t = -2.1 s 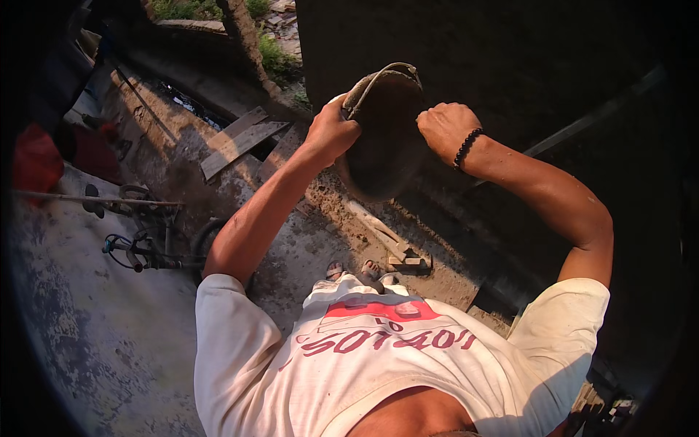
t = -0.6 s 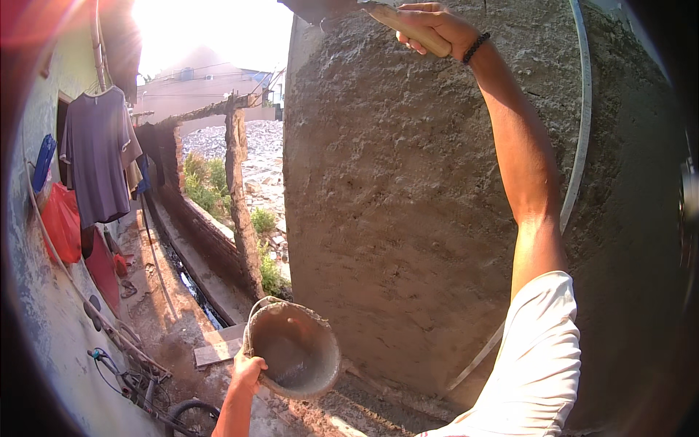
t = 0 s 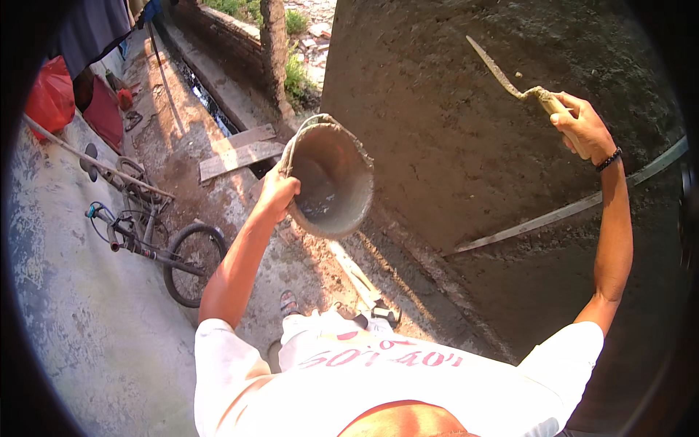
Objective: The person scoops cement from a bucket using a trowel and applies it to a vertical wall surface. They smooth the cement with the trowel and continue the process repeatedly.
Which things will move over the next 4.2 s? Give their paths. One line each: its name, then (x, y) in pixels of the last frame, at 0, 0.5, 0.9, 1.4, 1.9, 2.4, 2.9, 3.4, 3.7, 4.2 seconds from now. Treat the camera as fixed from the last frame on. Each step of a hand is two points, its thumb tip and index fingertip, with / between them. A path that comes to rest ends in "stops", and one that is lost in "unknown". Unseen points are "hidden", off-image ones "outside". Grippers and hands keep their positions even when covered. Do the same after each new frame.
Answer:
cement-coated bucket with wire handle: (327, 178) (339, 176) (321, 156) (295, 88) (254, 118) (263, 157) (311, 153) (309, 142) (291, 158) (299, 160)
wooden-handled trowel: (526, 92) (419, 148) (349, 189) (333, 74) hidden hidden (373, 174) (301, 171) (316, 157) (327, 162)
left hand: (297, 188)/(301, 163) (316, 164)/(327, 138) (312, 137)/(322, 111) (255, 100)/(262, 74) (219, 144)/(218, 118) (235, 176)/(234, 153) (281, 172)/(284, 148) (276, 174)/(281, 149) (255, 170)/(262, 144) (268, 170)/(274, 144)
right hand: (556, 119)/(544, 99) (380, 173)/(382, 175) (359, 199)/(358, 186) (370, 96)/(367, 71) unknown

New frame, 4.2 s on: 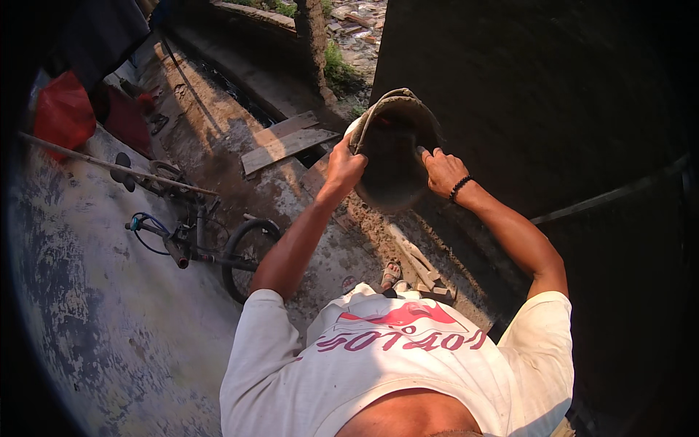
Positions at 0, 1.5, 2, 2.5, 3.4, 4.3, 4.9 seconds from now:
cement-coated bucket with wire handle: (393, 149) (420, 127) (393, 89) (342, 140) (394, 157) (426, 172) (426, 164)
wooden-handled trowel: (418, 151) (423, 160) (469, 24) hidden (505, 172) (453, 170) (460, 163)
left hand: (361, 160)/(363, 132) (390, 130)/(389, 101) (359, 111)/(354, 82) (316, 168)/(303, 141) (365, 177)/(362, 151) (388, 173)/(395, 147) (399, 174)/(402, 141)
right hand: (435, 173)/(428, 159) (433, 170)/(429, 156) (510, 61)/(506, 32) unknown

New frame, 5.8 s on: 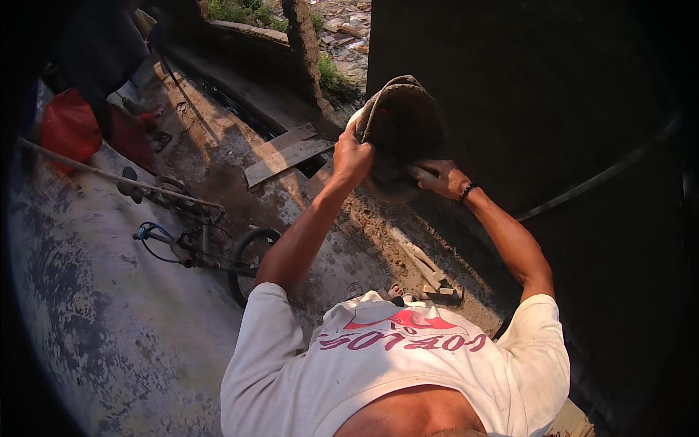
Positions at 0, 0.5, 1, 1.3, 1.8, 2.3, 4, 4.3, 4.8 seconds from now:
cement-coated bucket with wire handle: (400, 137) (361, 110) (334, 150) (334, 182) (358, 182) (419, 181) (471, 182) (488, 174) (493, 170)
wooden-handled trowel: (408, 172) (434, 21) hidden hidden (521, 126) (435, 205) (501, 201) (496, 218) (513, 209)
left hand: (366, 148)/(365, 123) (332, 135)/(326, 109) (316, 177)/(302, 157) (318, 210)/(302, 193) (337, 204)/(329, 188) (386, 201)/(386, 177) (441, 202)/(447, 170) (461, 194)/(464, 162) (467, 189)/(470, 158)
right hand: (422, 183)/(418, 165) (478, 53)/(473, 22) unknown

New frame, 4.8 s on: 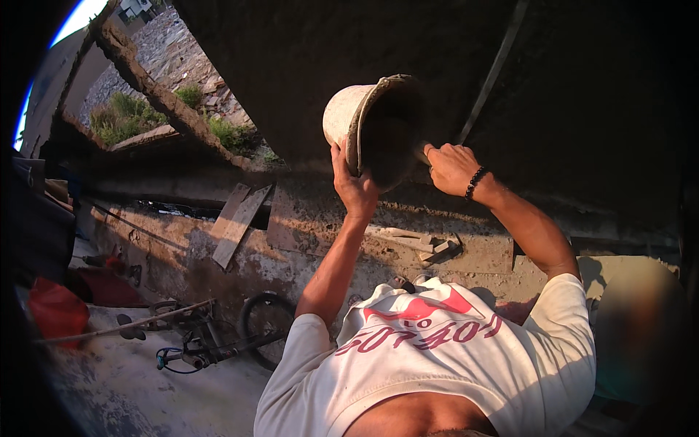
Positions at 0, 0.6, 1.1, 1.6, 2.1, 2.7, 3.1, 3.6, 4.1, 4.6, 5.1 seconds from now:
cement-coated bucket with wire handle: (377, 131) (390, 149) (350, 158) (335, 176) (303, 186) (292, 205) (298, 223) (331, 236) (303, 244) (327, 232) (359, 213)
wooden-handled trowel: (422, 151) (413, 168) (362, 196) (445, 170) (646, 183) (455, 162) (398, 349) (396, 369) (431, 359) (421, 366) (424, 370)
left hand: (365, 163)/(347, 136) (361, 168)/(362, 133) (321, 164)/(323, 146) (310, 180)/(313, 165) (282, 199)/(281, 182) (275, 217)/(274, 201) (284, 228)/(288, 224) (312, 242)/(315, 236) (292, 251)/(295, 251) (317, 235)/(316, 236) (345, 218)/(344, 215)
right hand: (439, 164)/(435, 160) (425, 178)/(421, 176) (382, 206)/(375, 209) (442, 188)/(437, 183) (602, 120)/(630, 160) (441, 183)/(461, 173) (388, 346)/(387, 350) (388, 369)/(387, 373) (423, 362)/(422, 364) (414, 365)/(411, 366) (413, 371)/(408, 375)

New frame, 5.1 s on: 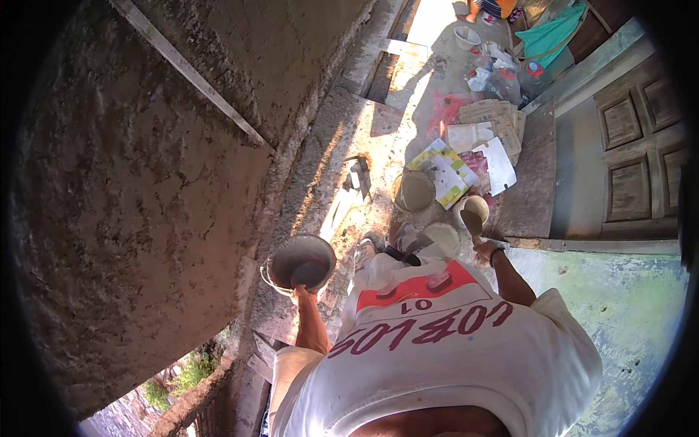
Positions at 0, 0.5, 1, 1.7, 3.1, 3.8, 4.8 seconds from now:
cement-coated bucket with wire handle: (300, 264) (307, 278) (306, 229) (335, 105) (406, 86) (392, 95) (382, 102)
wooden-handled trowel: (476, 235) (478, 247) (483, 178) (484, 103) (402, 20) (363, 85) (350, 87)
left hand: (303, 282)/(299, 280) (308, 294)/(307, 290) (306, 240)/(307, 236) (336, 113)/(330, 123) (423, 84)/(421, 95) (404, 95)/(399, 102) (394, 104)/(390, 110)
right hand: (474, 246)/(477, 251) (474, 252)/(476, 255) (474, 185)/(476, 189) (483, 105)/(486, 115) (408, 17)/(407, 17) (364, 81)/(360, 83) (352, 81)/(350, 84)

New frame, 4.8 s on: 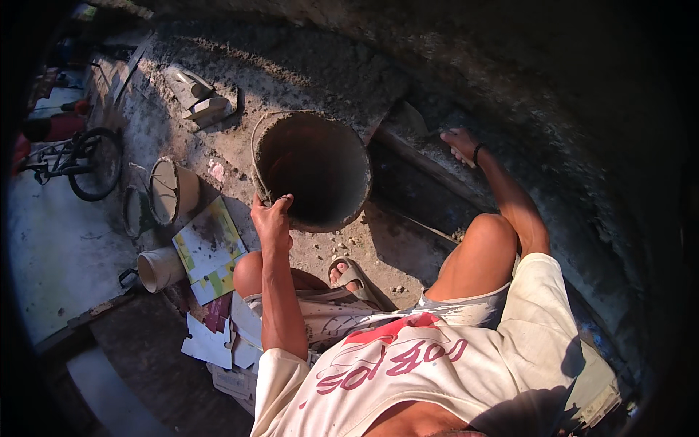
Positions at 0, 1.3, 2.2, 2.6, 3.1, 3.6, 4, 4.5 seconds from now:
cement-coated bucket with wire handle: (311, 172) (328, 176) (366, 184) (390, 179) (396, 180) (397, 185) (397, 185) (351, 184)
wooden-handled trowel: (433, 132) (420, 131) (464, 166) (465, 146) (467, 150) (447, 171) (479, 153) (444, 148)
left hand: (288, 197)/(277, 184) (306, 200)/(292, 181) (335, 200)/(326, 186) (365, 187)/(358, 173) (380, 178)/(373, 169) (385, 166)/(381, 168) (384, 173)/(376, 168) (324, 205)/(311, 187)
right hand: (443, 136)/(447, 138) (429, 138)/(438, 134) (468, 172)/(471, 160) (474, 155)/(476, 144) (475, 158)/(479, 147) (463, 179)/(458, 159) (481, 173)/(483, 159) (454, 151)/(456, 158)

